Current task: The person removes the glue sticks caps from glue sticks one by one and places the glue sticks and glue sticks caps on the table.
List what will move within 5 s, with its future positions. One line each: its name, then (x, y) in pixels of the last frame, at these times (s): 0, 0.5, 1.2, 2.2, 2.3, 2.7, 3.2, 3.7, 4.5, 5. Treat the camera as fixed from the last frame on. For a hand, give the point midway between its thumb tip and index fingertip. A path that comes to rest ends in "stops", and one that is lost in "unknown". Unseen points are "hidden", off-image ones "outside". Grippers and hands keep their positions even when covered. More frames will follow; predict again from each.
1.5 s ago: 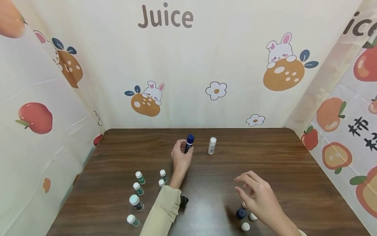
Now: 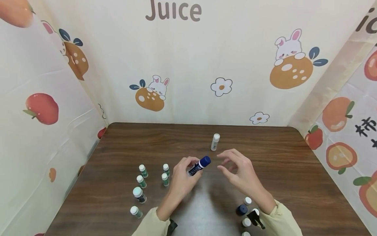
dark blue glue stick: (196, 168) (194, 178) (190, 185) (173, 190) (170, 190) (165, 191) stops
dark blue cap: (205, 161) (206, 172) (203, 180) (220, 177) (223, 177) (232, 181) (238, 184) (245, 185) (251, 187) (249, 190)
left hand: (201, 168) (199, 178) (196, 185) (174, 192) (171, 192) (166, 193) (164, 194) (175, 184) (207, 168) (210, 157)
right hand: (219, 164) (204, 174) (202, 183) (218, 181) (221, 181) (231, 184) (237, 188) (244, 189) (250, 190) (247, 193)

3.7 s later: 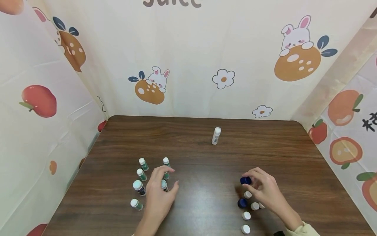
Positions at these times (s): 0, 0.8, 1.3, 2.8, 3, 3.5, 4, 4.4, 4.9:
white glue stick: (216, 138) (216, 138) (216, 138) (215, 137) (215, 137) (218, 143) (217, 155) (216, 164) (210, 175)
translucent cap: (217, 130) (217, 130) (217, 130) (217, 131) (218, 131) (221, 137) (225, 150) (224, 159) (220, 170)
left hand: (175, 179) (207, 163) (211, 152) (218, 138) (218, 138) (220, 144) (222, 157) (220, 166) (215, 177)
right hand: (245, 184) (250, 185) (248, 188) (246, 185) (248, 182) (250, 173) (243, 165) (237, 164) (224, 171)

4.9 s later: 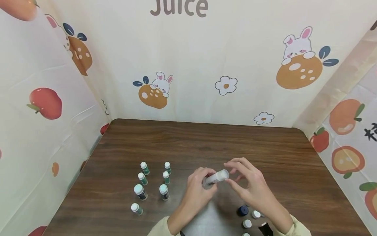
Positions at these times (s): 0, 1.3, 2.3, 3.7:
white glue stick: (212, 180) (202, 196) (186, 202) (163, 207)
translucent cap: (223, 175) (218, 191) (238, 181) (259, 190)
left hand: (217, 182) (208, 198) (188, 206) (164, 210)
right hand: (226, 176) (215, 195) (234, 186) (256, 193)

